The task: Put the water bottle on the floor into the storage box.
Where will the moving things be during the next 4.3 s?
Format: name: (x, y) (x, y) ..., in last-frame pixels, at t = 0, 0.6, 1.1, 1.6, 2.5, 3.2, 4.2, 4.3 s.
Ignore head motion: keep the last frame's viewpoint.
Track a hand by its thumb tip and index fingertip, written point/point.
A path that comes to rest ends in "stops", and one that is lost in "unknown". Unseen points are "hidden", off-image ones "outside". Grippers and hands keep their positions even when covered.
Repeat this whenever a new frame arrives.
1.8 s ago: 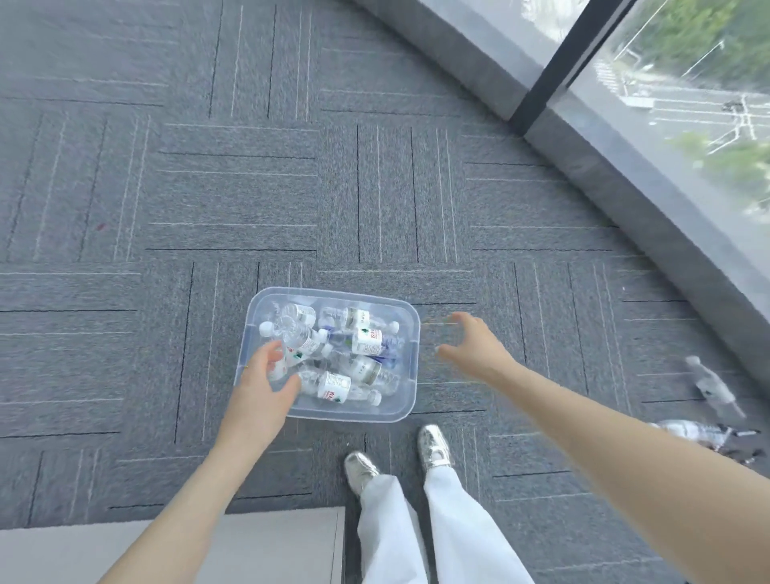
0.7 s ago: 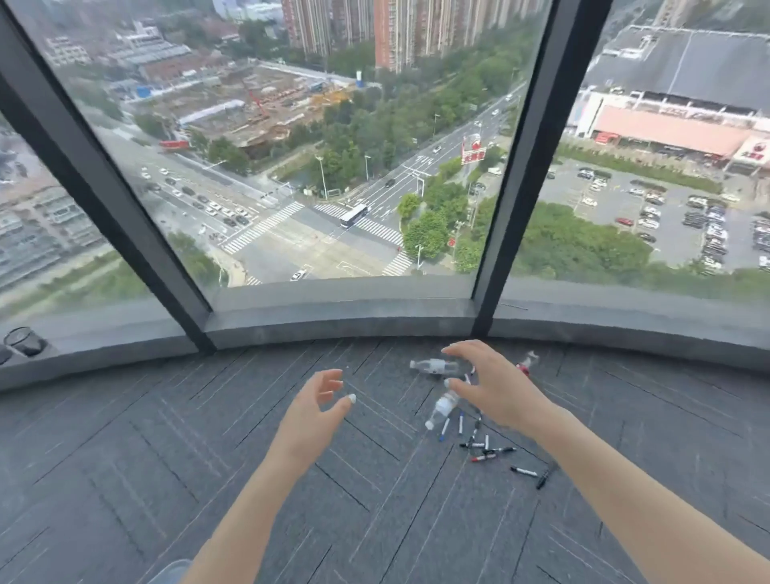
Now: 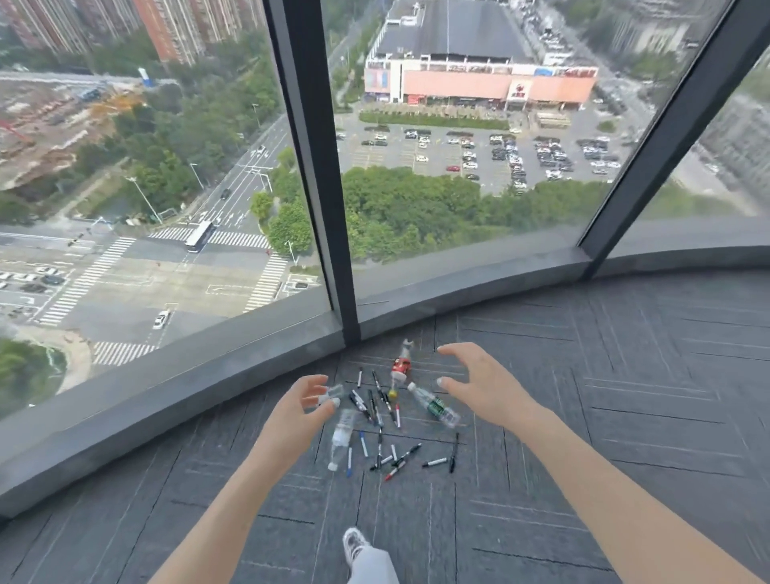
red-label bottle with yellow cap: (401, 368) (401, 368) (401, 368) (401, 368) (397, 371) (354, 341) outside outside
green-label water bottle: (434, 406) (434, 406) (434, 406) (429, 402) (431, 401) (392, 321) (109, 190) (55, 244)
left hand: (335, 397)/(331, 376) (329, 368)/(327, 360) (385, 401)/(382, 396) (402, 375)/(400, 367) (411, 359)/(394, 353) (359, 313)/(348, 315) outside outside
right hand: (438, 375)/(436, 346) (401, 355)/(400, 341) (430, 399)/(432, 387) (425, 412)/(439, 390) (428, 409)/(438, 391) (383, 329)/(395, 315) (86, 226)/(94, 186) (22, 289)/(31, 242)

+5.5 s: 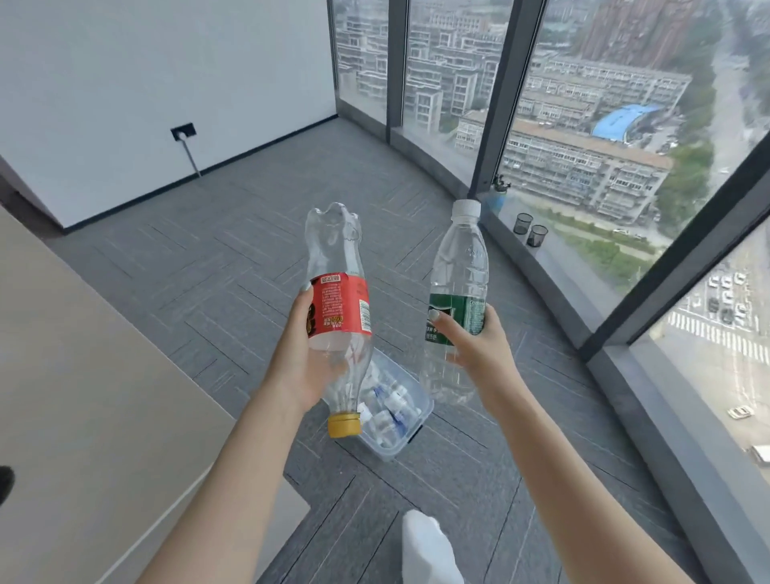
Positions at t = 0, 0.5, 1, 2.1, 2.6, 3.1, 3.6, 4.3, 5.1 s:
red-label bottle with yellow cap: (339, 315) (343, 293) (333, 348) (340, 393) (346, 398) (351, 391) (351, 391) hidden hidden
green-label water bottle: (456, 307) (419, 267) (390, 329) (381, 404) (378, 407) (382, 407) (382, 407) hidden hidden
left hand: (318, 285)/(355, 301) (342, 271)/(344, 291) (332, 334)/(331, 349) (342, 384)/(335, 391) (344, 393)/(332, 401) (338, 377)/(334, 385) (367, 316)/(362, 318) (501, 304)/(499, 305) outside
right hand: (430, 312)/(454, 296) (403, 276)/(418, 268) (379, 336)/(399, 325) (377, 415)/(393, 401) (385, 410)/(398, 398) (395, 397)/(407, 385) (439, 348)/(447, 339) (615, 407)/(631, 404) outside

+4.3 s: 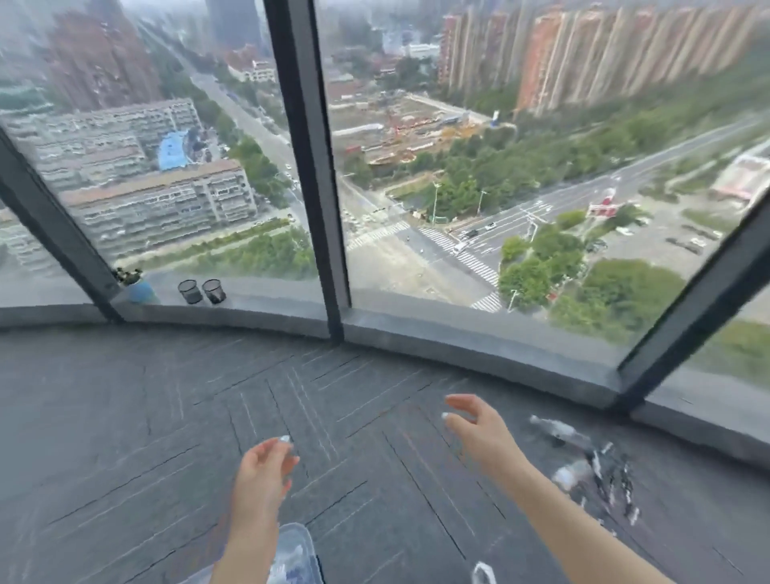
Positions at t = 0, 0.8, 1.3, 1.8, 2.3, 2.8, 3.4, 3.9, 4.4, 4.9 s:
clear bottle with red lettering on white label: (558, 430) (558, 430) (558, 430) (558, 430) (558, 430) (558, 430) (557, 418) (557, 394) (570, 342) (550, 295)
clear bottle with plain white label: (569, 476) (569, 476) (569, 476) (569, 476) (569, 476) (569, 476) (566, 477) (582, 461) (621, 391) (639, 309)
left hand: (288, 438)/(287, 441) (647, 384)/(643, 384) (661, 344)/(656, 346) (620, 359)/(612, 360) (572, 414)/(563, 402) (571, 442)/(576, 422) (563, 426)/(557, 410) (571, 399)/(560, 386) (588, 343)/(572, 332) (567, 283)/(547, 281)
right hand: (443, 412)/(442, 394) outside (753, 395)/(752, 392) (667, 394)/(667, 394) (607, 459)/(609, 454) (586, 478)/(571, 454) (589, 492)/(576, 472) (600, 488)/(597, 456) (616, 404)/(627, 395) (622, 324)/(633, 316)

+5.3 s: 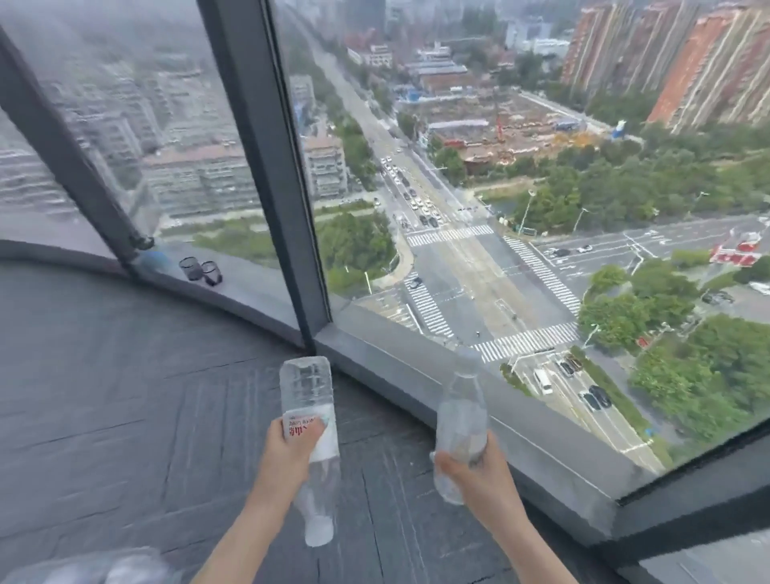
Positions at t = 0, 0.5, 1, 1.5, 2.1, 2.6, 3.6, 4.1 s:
clear bottle with red lettering on white label: (312, 443) outside outside outside outside outside outside outside
clear bottle with plain white label: (461, 427) (192, 465) outside outside (6, 561) (76, 582) (107, 582) (107, 582)
left hand: (320, 417)/(310, 419) outside outside outside outside outside outside outside
right hand: (431, 457)/(455, 431) (141, 553)/(164, 516) outside outside outside outside/(58, 574) (99, 583)/(118, 552) outside/(87, 572)

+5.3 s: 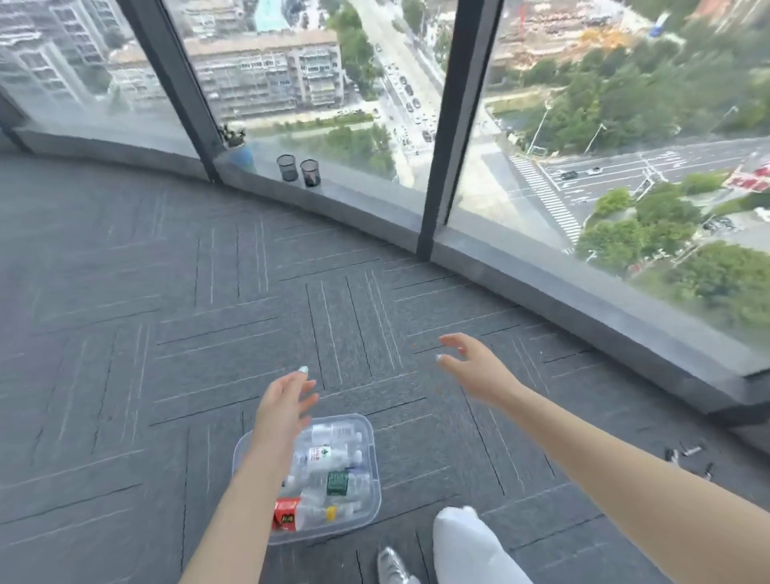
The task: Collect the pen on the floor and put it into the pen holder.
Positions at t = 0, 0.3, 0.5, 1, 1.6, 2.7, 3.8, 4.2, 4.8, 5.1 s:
bunch of black pens and white and blue markers: hidden hidden hidden (696, 471) (696, 471) (678, 468) (702, 459) (700, 449) (703, 447) (706, 461)
bunch of black pens with red markers: hidden hidden hidden (721, 520) (721, 520) (710, 515) (735, 510) (707, 495) outside outside
left hand: (305, 369)/(309, 373) (493, 340)/(492, 347) (646, 370)/(639, 373) outside outside (681, 471)/(671, 460) (706, 466)/(700, 462) (704, 455)/(697, 448) (706, 456)/(696, 439) (703, 462)/(695, 455)
right hand: (438, 353)/(438, 334) (673, 389)/(667, 372) outside outside outside (703, 512)/(708, 521) (727, 500)/(729, 510) (700, 495)/(706, 501) outside outside

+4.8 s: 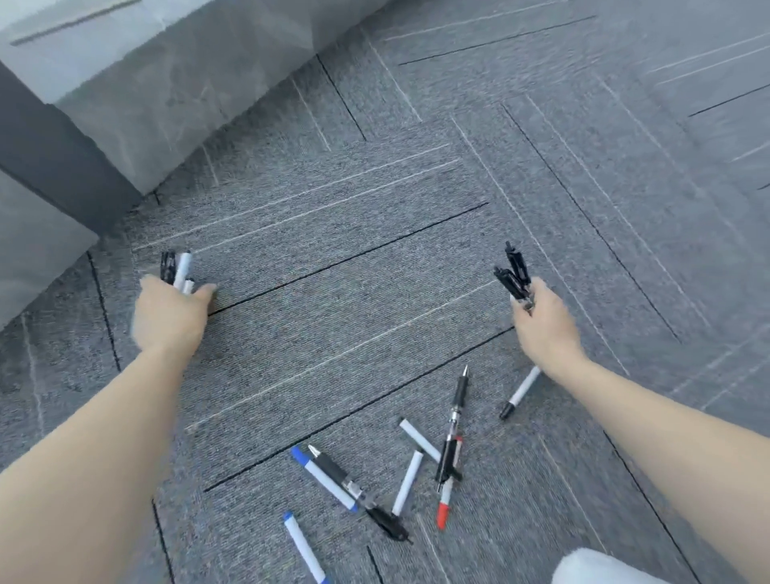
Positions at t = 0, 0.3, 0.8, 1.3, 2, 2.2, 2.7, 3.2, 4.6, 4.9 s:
bunch of black pens and white and blue markers: (176, 289) (213, 292) (392, 302) (458, 385) (353, 466) (337, 484) (314, 477) (288, 549) hidden hidden
bunch of black pens with red markers: (525, 295) (565, 334) (548, 332) (536, 407) (464, 457) (457, 449) (477, 476) (457, 497) hidden hidden
left hand: (207, 282)/(163, 289) (222, 293)/(206, 305) (412, 306)/(399, 297) (474, 390)/(458, 389) (355, 467)/(382, 453) (342, 479)/(372, 459) (329, 491)/(330, 459) (302, 538)/(333, 521) unknown
right hand: (512, 299)/(514, 301) (541, 331)/(567, 339) (540, 343)/(550, 345) (535, 406)/(520, 383) (470, 422)/(419, 435) (471, 437)/(441, 445) (481, 471)/(459, 471) (484, 511)/(452, 484) unknown

